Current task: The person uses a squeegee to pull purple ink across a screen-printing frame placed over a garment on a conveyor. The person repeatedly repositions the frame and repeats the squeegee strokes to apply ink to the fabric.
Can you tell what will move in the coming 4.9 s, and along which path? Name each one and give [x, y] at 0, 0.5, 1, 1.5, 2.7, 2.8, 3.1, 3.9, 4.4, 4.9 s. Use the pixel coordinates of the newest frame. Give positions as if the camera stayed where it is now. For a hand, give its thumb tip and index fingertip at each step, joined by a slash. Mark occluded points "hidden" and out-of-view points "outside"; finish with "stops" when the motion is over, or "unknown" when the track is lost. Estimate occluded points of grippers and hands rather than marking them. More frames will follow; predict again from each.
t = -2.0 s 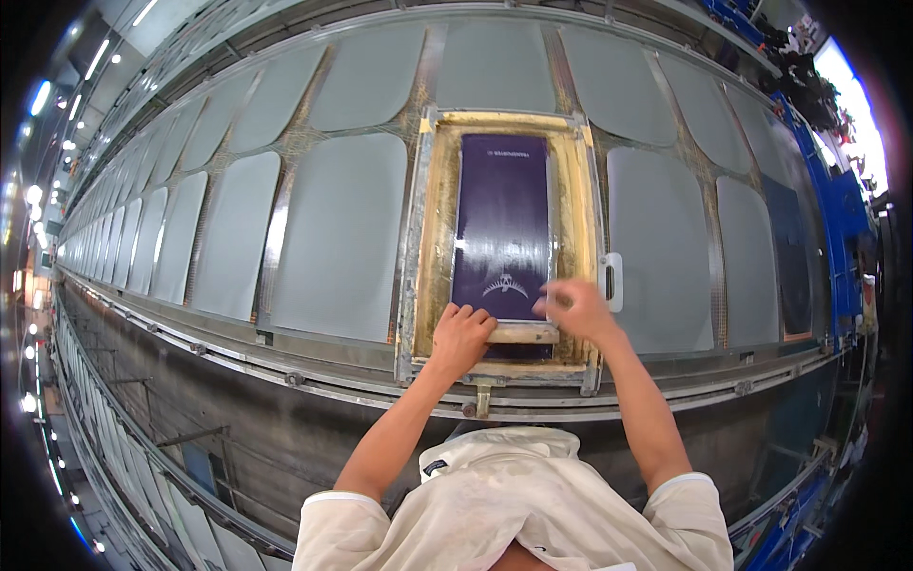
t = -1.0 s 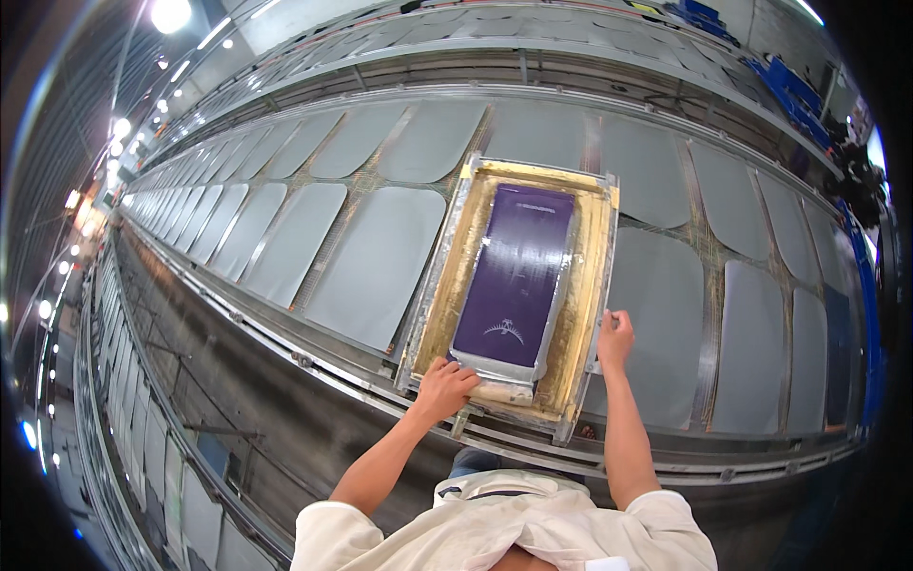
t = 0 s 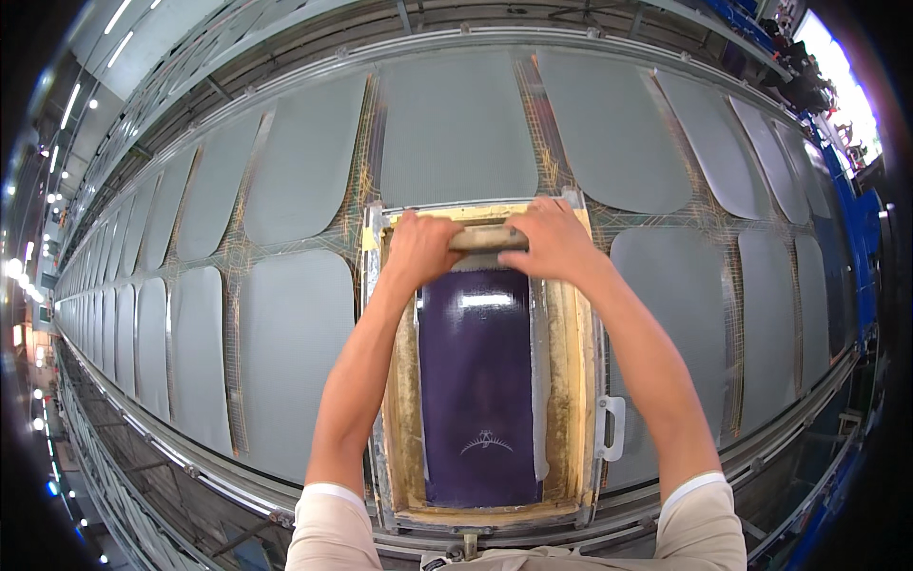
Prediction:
screen-printing frame with purple mesh: [482, 364] [482, 364] [482, 364] [482, 364] [490, 331] [483, 332] [370, 336] [333, 360] [323, 361] [323, 361]
wooden-handled squeegee: [478, 238] [488, 374] [488, 387] [475, 231] [488, 473] [481, 474] [353, 462] [302, 406] [293, 251] [304, 388]
left hand: [462, 253]/[454, 242] [466, 381]/[467, 373] [461, 396]/[462, 389] [459, 249]/[455, 231] [460, 476]/[462, 475] [454, 475]/[455, 474] [339, 465]/[343, 457] [282, 405]/[288, 397] [288, 265]/[283, 253] [287, 391]/[286, 384]
right hand: [509, 262]/[513, 232] [518, 383]/[524, 369] [519, 399]/[525, 382] [505, 248]/[512, 231] [620, 341]/[621, 344] [615, 340]/[617, 343] [485, 359]/[492, 353] [417, 382]/[430, 386] [311, 265]/[319, 243] [330, 398]/[330, 388]

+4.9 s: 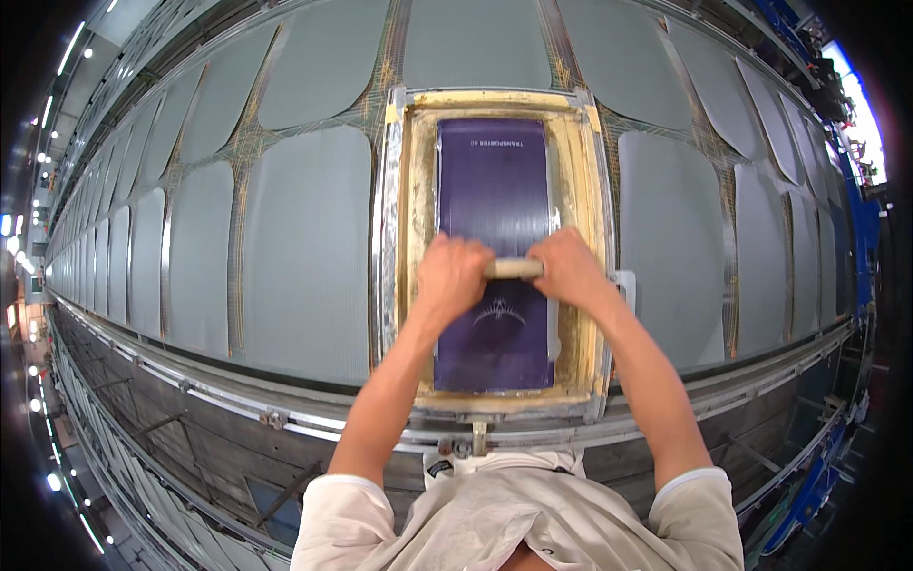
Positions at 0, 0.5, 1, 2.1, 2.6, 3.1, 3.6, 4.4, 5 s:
screen-printing frame with purple mesh: [495, 250] [495, 250] [495, 250] [505, 246] [348, 234] [351, 243] [335, 248] stops
wooden-handled squeegee: [504, 268] [505, 240] [497, 119] [505, 367] [332, 354] [322, 363] [319, 154] [318, 346] [327, 133]
left hand: [480, 274]/[484, 264] [475, 246]/[482, 234] [479, 134]/[476, 118] [471, 371]/[483, 360] [318, 364]/[322, 354] [303, 362]/[308, 353] [308, 168]/[308, 158] [297, 350]/[301, 342] [313, 150]/[310, 140]
right hand: [534, 279]/[537, 267] [536, 251]/[538, 235] [522, 139]/[527, 126] [628, 256]/[633, 264] [459, 245]/[470, 252] [445, 244]/[456, 251] [340, 163]/[356, 144] [351, 361]/[340, 341] [350, 146]/[355, 131]

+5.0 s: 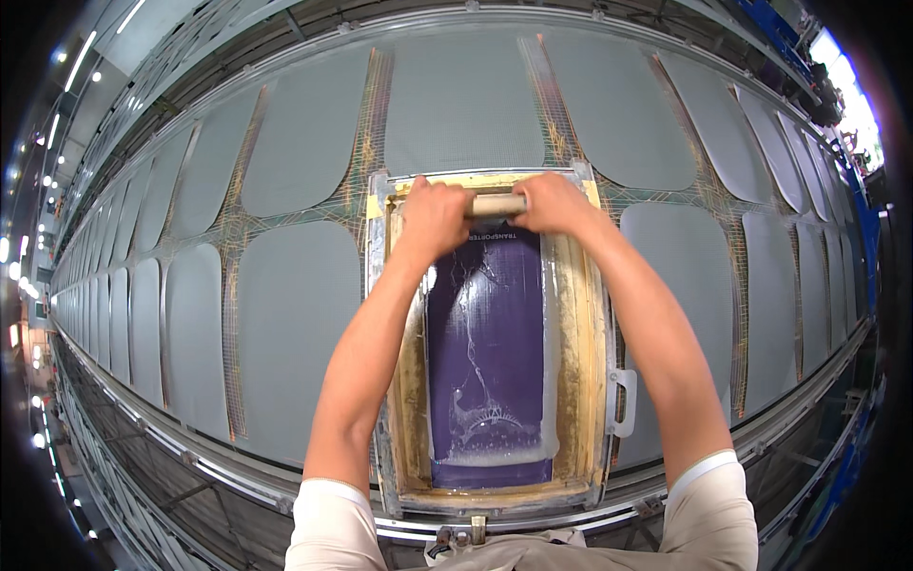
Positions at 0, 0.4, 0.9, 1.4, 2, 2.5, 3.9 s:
screen-printing frame with purple mesh: [489, 340] [489, 340] [489, 340] [501, 319] [343, 323] [350, 331] [329, 343]
wooden-handled squeegee: [486, 206] [489, 239] [500, 459] [507, 459] [336, 460] [328, 443] [328, 444]
left hand: [468, 224]/[463, 211] [474, 256]/[469, 241] [474, 461]/[483, 453] [477, 464]/[484, 456] [319, 468]/[318, 457] [312, 446]/[314, 435] [309, 442]/[312, 431]
right hand: [519, 225]/[520, 206] [520, 257]/[524, 240] [527, 465]/[534, 439] [630, 331]/[635, 334] [448, 345]/[457, 346] [452, 353]/[465, 353] [355, 453]/[349, 438]

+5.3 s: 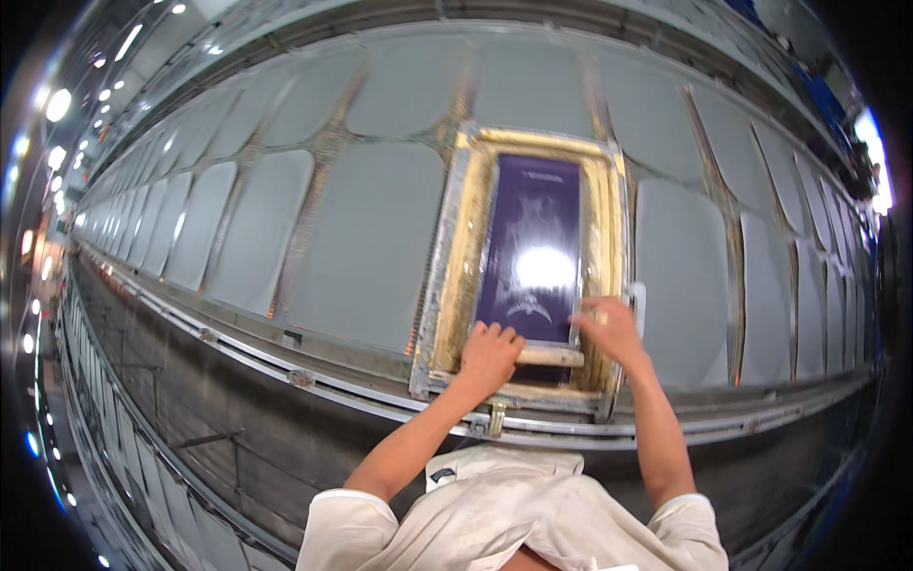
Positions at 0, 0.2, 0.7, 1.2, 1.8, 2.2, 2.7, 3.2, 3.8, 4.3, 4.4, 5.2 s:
screen-printing frame with purple mesh: [529, 266] [533, 262] [492, 242] [400, 244] stops
wooden-handled squeegee: [535, 355] [533, 360] [480, 340] [360, 358] [397, 198] [412, 141] [381, 291] [396, 199] [410, 153] [372, 322] [369, 320] [362, 352]
left hand: [509, 365]/[516, 347] [507, 365]/[515, 349] [451, 350]/[459, 336] [341, 360]/[347, 348] [375, 205]/[384, 194] [400, 152]/[402, 141] [361, 289]/[365, 282] [378, 203]/[383, 194] [394, 163]/[396, 155] [354, 322]/[361, 309] [354, 324]/[361, 309] [348, 358]/[356, 344]
right hand: [585, 316]/[595, 301] [640, 281]/[644, 284] [601, 264]/[601, 270] [497, 252]/[502, 260] [468, 220]/[485, 220] [427, 153]/[439, 144] [410, 301]/[407, 287] [414, 209]/[421, 199] [424, 168]/[434, 160] [386, 330]/[395, 316] [379, 324]/[395, 307] [495, 255]/[504, 263]

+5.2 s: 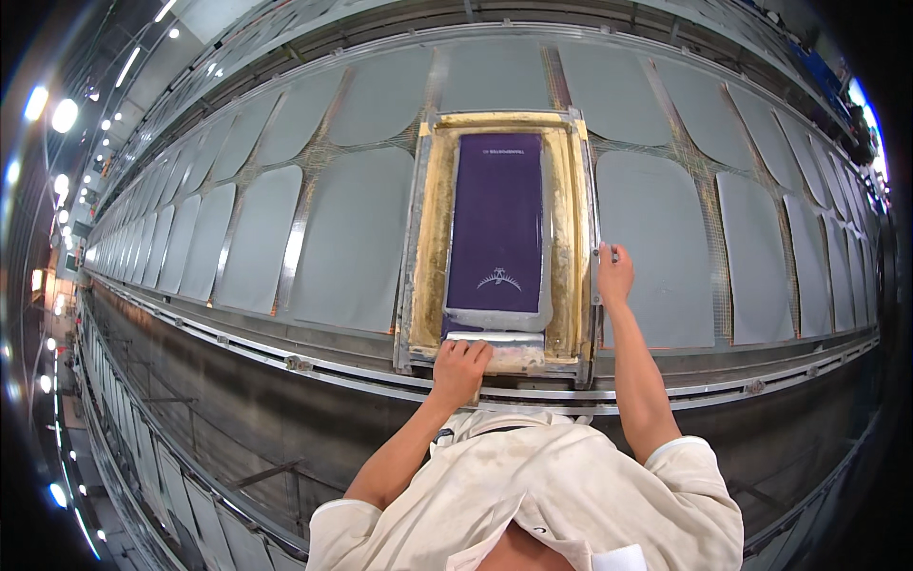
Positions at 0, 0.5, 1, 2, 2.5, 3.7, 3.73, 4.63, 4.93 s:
wooden-handled squeegee: [495, 353] [499, 171] [506, 164] [471, 339] [487, 293] [497, 235] [497, 241] [462, 246] [410, 157]
left hand: [479, 362]/[489, 345] [476, 184]/[489, 171] [490, 173]/[496, 165] [448, 347]/[460, 331] [472, 282]/[494, 283] [471, 227]/[480, 224] [465, 239]/[471, 231] [453, 270]/[441, 268] [428, 171]/[420, 170]

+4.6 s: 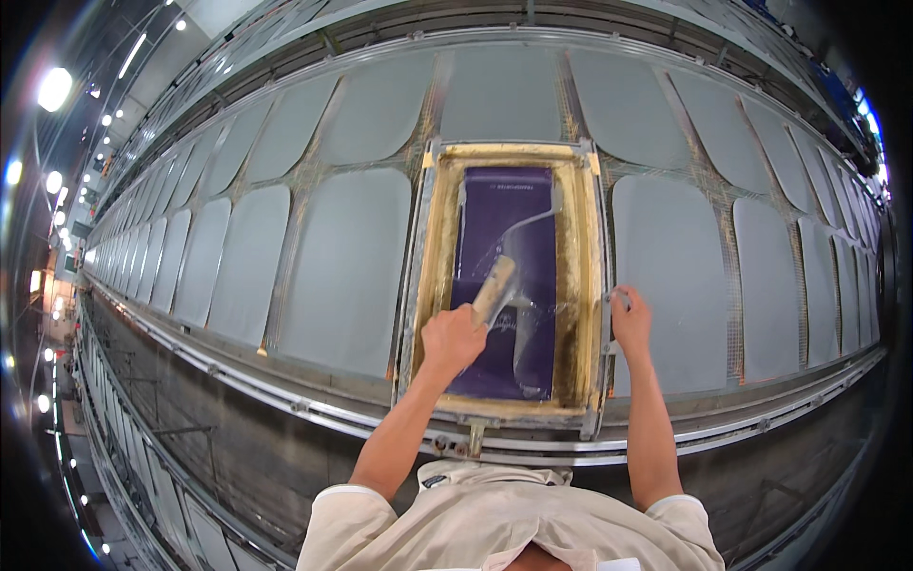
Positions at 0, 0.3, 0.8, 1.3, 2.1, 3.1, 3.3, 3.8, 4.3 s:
wooden-handled squeegee: [488, 300] [433, 202] [506, 225] [510, 167] [502, 371] [513, 212] [510, 305] [514, 368] [513, 373]
left hand: [480, 324]/[467, 321] [451, 218]/[442, 216] [479, 232]/[482, 225] [488, 178]/[481, 168] [470, 377]/[475, 365] [494, 222]/[489, 213] [483, 312]/[485, 303] [481, 375]/[485, 363] [481, 382]/[486, 371]
right hand: [615, 295]/[617, 291] [614, 300]/[617, 298] [560, 198]/[563, 179] [537, 183]/[546, 173] [538, 386]/[540, 366] [539, 224]/[549, 212] [541, 317]/[547, 302] [629, 272]/[641, 262] [631, 270]/[635, 279]

